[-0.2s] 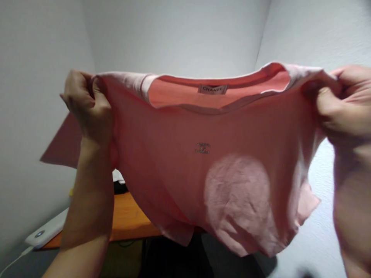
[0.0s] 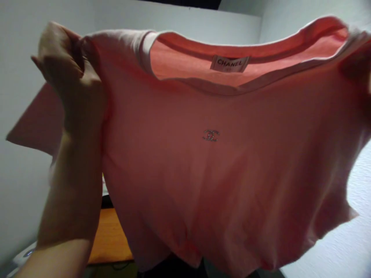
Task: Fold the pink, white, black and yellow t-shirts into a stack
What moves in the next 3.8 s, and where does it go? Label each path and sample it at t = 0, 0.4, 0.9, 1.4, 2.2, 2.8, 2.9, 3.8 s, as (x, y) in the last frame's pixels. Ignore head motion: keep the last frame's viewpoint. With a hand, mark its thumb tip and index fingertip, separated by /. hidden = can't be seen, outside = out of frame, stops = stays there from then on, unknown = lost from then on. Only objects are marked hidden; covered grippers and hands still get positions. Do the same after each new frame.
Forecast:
pink t-shirt: (209, 189) (204, 188) (198, 188) (193, 222) (185, 222) (184, 221) (185, 221) (183, 219)

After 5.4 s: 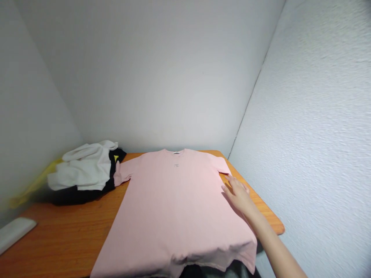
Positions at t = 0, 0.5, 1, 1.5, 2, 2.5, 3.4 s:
pink t-shirt: (173, 205) (173, 205) (177, 204) (180, 202) (182, 203) (177, 202) (177, 204)
right hand: (224, 187)/(225, 178) (230, 192)/(230, 184) (229, 162)/(227, 161) (210, 169)/(210, 165) (209, 168)/(211, 162) (259, 216)/(265, 229) (235, 237)/(237, 243)

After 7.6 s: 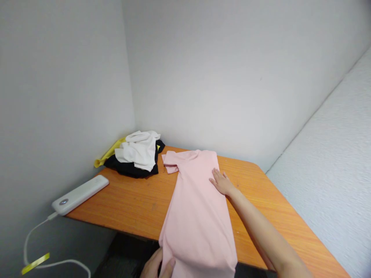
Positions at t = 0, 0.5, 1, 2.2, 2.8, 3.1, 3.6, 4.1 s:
pink t-shirt: (198, 207) (207, 198) (202, 182) (201, 181) (202, 183) (203, 182) (205, 187) (204, 188)
right hand: (211, 180)/(212, 172) (214, 161)/(214, 160) (200, 152)/(198, 152) (204, 152)/(201, 151) (197, 156)/(197, 151) (189, 154)/(190, 154) (193, 169)/(190, 166) (193, 171)/(196, 162)

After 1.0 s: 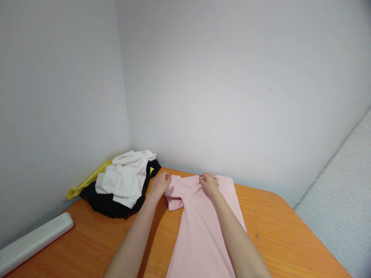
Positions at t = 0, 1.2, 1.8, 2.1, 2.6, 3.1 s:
pink t-shirt: (204, 225) (203, 222) (204, 226) (205, 225) (207, 236) (207, 237)
right hand: (201, 178)/(200, 177) (207, 177)/(203, 177) (199, 183)/(198, 175) (187, 181)/(188, 181) (190, 206)/(186, 201) (191, 207)/(196, 192)

